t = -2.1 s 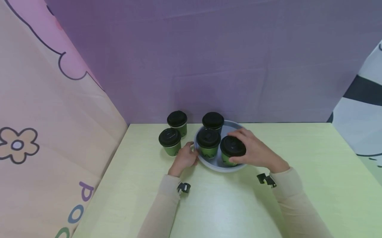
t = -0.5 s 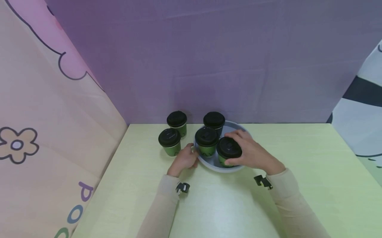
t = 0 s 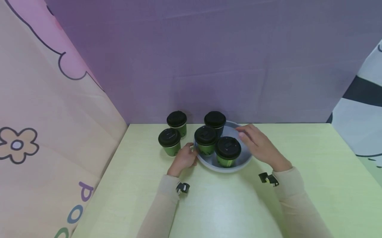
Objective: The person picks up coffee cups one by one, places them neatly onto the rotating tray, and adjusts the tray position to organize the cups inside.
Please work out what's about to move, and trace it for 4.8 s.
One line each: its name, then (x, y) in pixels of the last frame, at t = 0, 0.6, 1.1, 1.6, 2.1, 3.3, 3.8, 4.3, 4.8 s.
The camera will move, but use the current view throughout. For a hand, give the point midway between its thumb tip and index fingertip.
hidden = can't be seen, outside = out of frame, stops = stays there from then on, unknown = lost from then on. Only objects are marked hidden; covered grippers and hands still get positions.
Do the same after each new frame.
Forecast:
green coffee cup with black lid: (227, 151) (226, 152) (225, 152) (225, 152) (224, 151) (218, 151) (213, 149) stops
green coffee cup with black lid: (205, 140) (205, 139) (205, 138) (205, 138) (204, 138) (203, 133) (204, 129) stops
black coffee cup with white lettering: (215, 122) (217, 122) (217, 123) (217, 123) (217, 123) (221, 122) (224, 123) stops
left hand: (196, 146) (196, 145) (195, 144) (193, 145) (183, 132) (175, 132) unknown
right hand: (238, 132) (249, 135) (252, 140) (251, 140) (251, 139) (252, 148) (251, 150) (250, 148) (253, 141)

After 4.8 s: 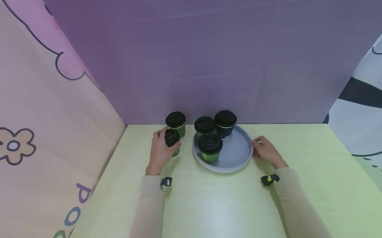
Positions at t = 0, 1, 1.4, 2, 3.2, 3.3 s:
green coffee cup with black lid: (210, 148) (205, 144) (204, 143) (204, 142) (203, 136) (203, 136)
green coffee cup with black lid: (172, 142) (172, 143) (173, 143) (175, 142) (186, 143) (187, 143)
green coffee cup with black lid: (205, 128) (209, 124) (210, 123) (209, 123) (215, 123) (215, 123)
black coffee cup with white lettering: (226, 124) (230, 126) (231, 126) (231, 126) (235, 130) (235, 130)
right hand: (252, 142) (253, 153) (253, 146) (251, 139) (251, 154) (251, 155)

